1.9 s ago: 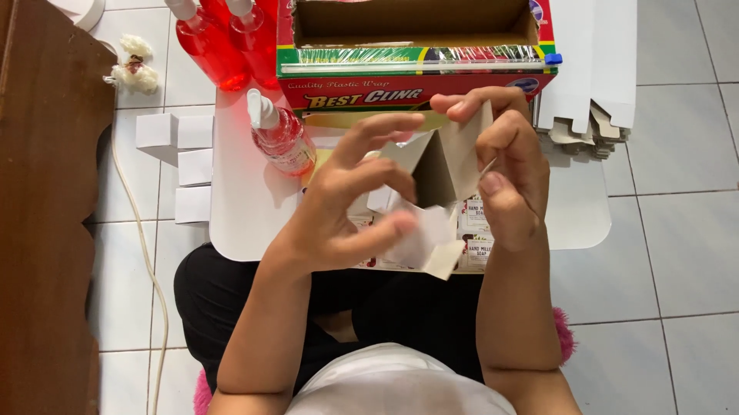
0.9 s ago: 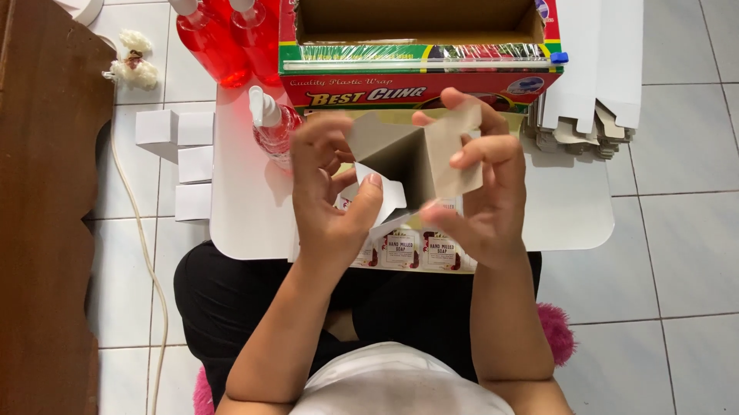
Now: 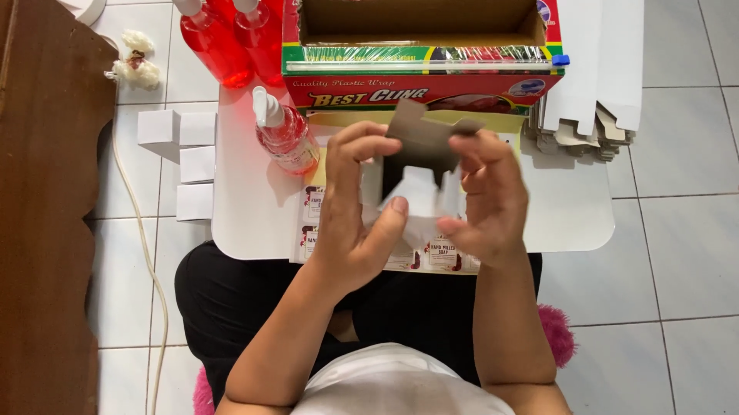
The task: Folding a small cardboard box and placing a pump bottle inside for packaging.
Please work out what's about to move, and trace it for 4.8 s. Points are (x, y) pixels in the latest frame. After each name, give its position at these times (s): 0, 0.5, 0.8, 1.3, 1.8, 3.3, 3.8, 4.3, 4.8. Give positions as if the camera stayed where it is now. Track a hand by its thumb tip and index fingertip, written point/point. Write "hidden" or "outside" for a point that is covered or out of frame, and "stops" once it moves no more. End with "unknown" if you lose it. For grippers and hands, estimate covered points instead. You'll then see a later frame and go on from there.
tall white cardboard box: (418, 175) (425, 179) (428, 179) (434, 187) (430, 189) (429, 173) (435, 174) (425, 171) (436, 178)
left hand: (398, 199)/(396, 149) (419, 207)/(416, 146) (424, 207)/(409, 165) (435, 219)/(418, 179) (432, 220)/(418, 163) (418, 206)/(393, 145) (416, 199)/(422, 165) (414, 205)/(419, 170) (435, 237)/(437, 174)
right hand: (442, 220)/(456, 143) (455, 224)/(448, 178) (467, 202)/(489, 150) (462, 212)/(458, 180) (468, 221)/(470, 188) (444, 205)/(448, 128) (457, 204)/(449, 126) (479, 188)/(433, 121) (471, 187)/(492, 100)

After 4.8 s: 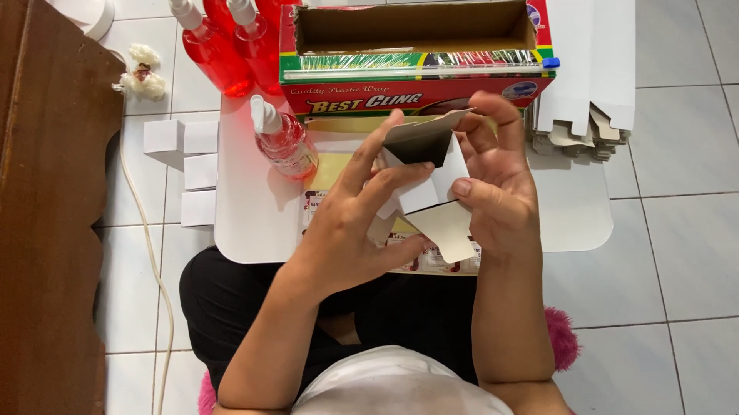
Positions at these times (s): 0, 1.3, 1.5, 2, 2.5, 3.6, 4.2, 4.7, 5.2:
tall white cardboard box: (427, 179) (393, 146) (386, 132) (376, 133) (365, 123) (411, 166) (415, 170) (418, 167) (421, 169)
left hand: (428, 237)/(427, 175) (407, 168)/(364, 104) (395, 146)/(344, 84) (381, 136)/(335, 70) (363, 138)/(305, 69) (414, 195)/(399, 131) (425, 208)/(415, 141) (413, 203)/(398, 157) (414, 210)/(405, 153)
right hand: (461, 187)/(479, 103) (425, 193)/(466, 91) (422, 210)/(414, 137) (434, 160)/(429, 135) (418, 206)/(418, 145) (448, 199)/(434, 196) (413, 217)/(428, 164) (420, 205)/(428, 176) (425, 200)/(426, 181)

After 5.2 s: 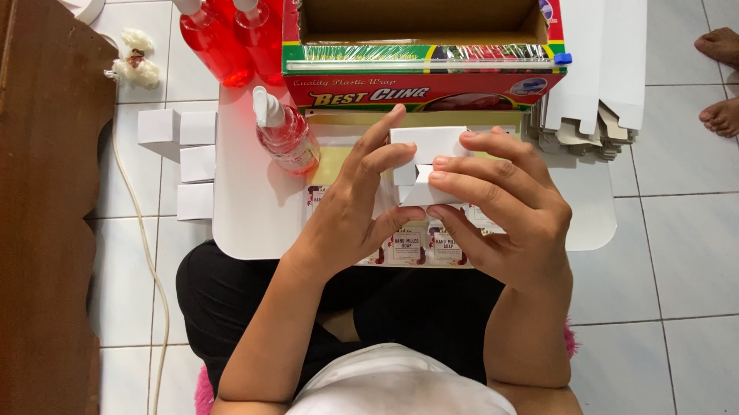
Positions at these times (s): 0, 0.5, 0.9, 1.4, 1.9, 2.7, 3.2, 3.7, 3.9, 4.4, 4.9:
tall white cardboard box: (431, 167) (430, 164) (436, 168) (431, 163) (436, 161) (434, 158) (434, 160) (434, 158) (418, 148) (436, 134) (473, 127)
left hand: (421, 210)/(415, 150) (417, 208)/(411, 147) (419, 187)/(412, 157) (418, 163)/(416, 153) (407, 171)/(431, 113) (434, 194)/(430, 162) (436, 200)/(432, 165) (432, 203)/(433, 165) (416, 173)/(405, 143) (374, 167)/(328, 148) (411, 189)/(341, 131)
right hand: (434, 200)/(435, 180) (431, 193)/(436, 150) (446, 184)/(458, 136) (438, 175)/(452, 140) (464, 192)/(452, 110) (448, 191)/(444, 154) (432, 199)/(445, 160) (464, 193)/(446, 148) (431, 191)/(498, 107) (516, 154)/(525, 135) (491, 158)/(551, 100)

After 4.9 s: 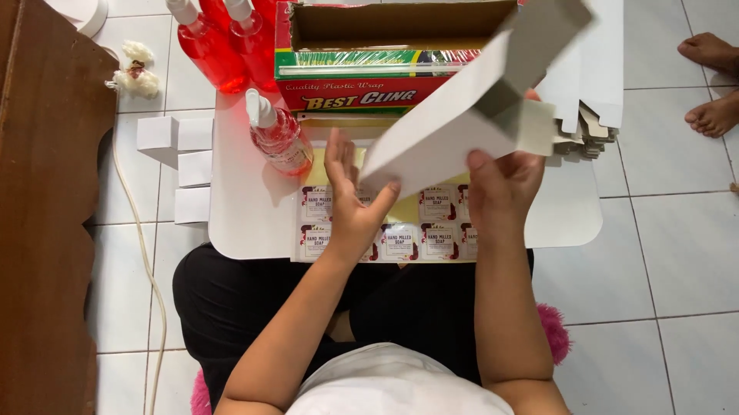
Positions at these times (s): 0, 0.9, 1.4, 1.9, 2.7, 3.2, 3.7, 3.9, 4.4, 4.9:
tall white cardboard box: (456, 124) (414, 144) (419, 146) (419, 144) stops
left hand: (399, 186)/(331, 131) (405, 205)/(387, 142) (406, 208)/(363, 115) (377, 138)/(373, 98) (414, 171)/(380, 108) (377, 189)/(379, 109) (388, 153)/(393, 80) (379, 146)/(389, 91) (367, 170)/(376, 92) (370, 176)/(385, 105)
right hand: (472, 152)/(527, 97) (399, 199)/(406, 162) (399, 202)/(406, 182) (401, 197)/(406, 165) (461, 176)/(494, 77) (476, 122)/(457, 89) (459, 140)/(469, 78) (464, 134)/(443, 83) (471, 151)/(446, 87) (481, 169)/(455, 93)

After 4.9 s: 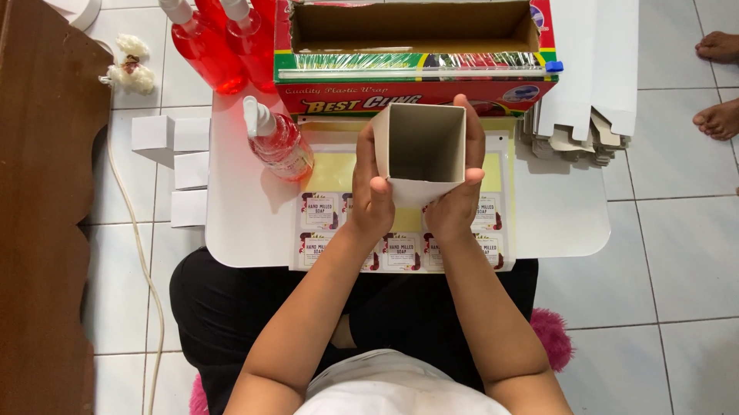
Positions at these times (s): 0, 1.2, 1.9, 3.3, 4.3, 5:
plastic-wrapped red pump bottle: (278, 143) (278, 143) (278, 143) (278, 143) (275, 149) (259, 140)
left hand: (373, 190)/(389, 113) (400, 211)/(392, 161) (396, 206)/(390, 157) (296, 198)/(304, 181) (299, 174)/(259, 122) (288, 174)/(220, 111)
right hand: (491, 185)/(464, 101) (419, 213)/(424, 177) (417, 207)/(423, 177) (329, 209)/(315, 198) (247, 161)/(267, 113) (246, 169)/(251, 100)

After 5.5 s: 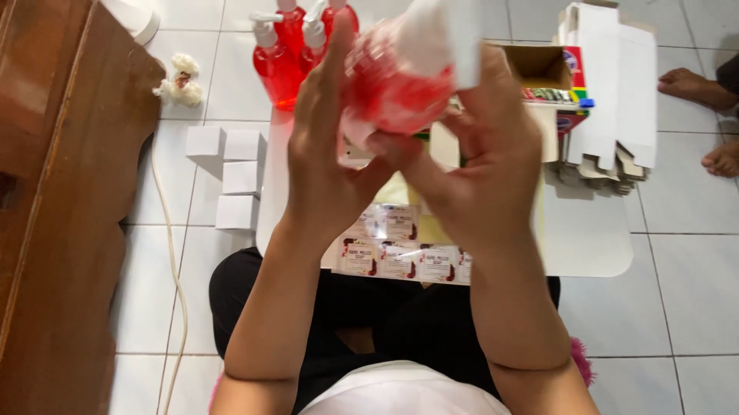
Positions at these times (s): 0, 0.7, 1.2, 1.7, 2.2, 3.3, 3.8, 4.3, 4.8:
tall white cardboard box: (468, 156) (468, 156) (499, 159) (510, 152) (485, 163) (483, 163) stops
plastic-wrapped red pump bottle: (402, 75) (540, 90) (522, 117) (530, 123) (514, 140) (494, 159) (488, 164) (482, 166) (479, 168)
left hand: (421, 127)/(333, 32) (522, 145)/(527, 40) (515, 170)/(505, 74) (503, 203)/(425, 74) (485, 199)/(467, 142) (478, 203)/(468, 157) stops
right hand: (372, 132)/(431, 35) (509, 122)/(588, 47) (576, 89)/(609, 19) (576, 80)/(571, 55) (531, 114)/(539, 91) (481, 154)/(503, 146) (479, 166)/(495, 159) (486, 175)/(490, 152) (483, 165)/(491, 166)

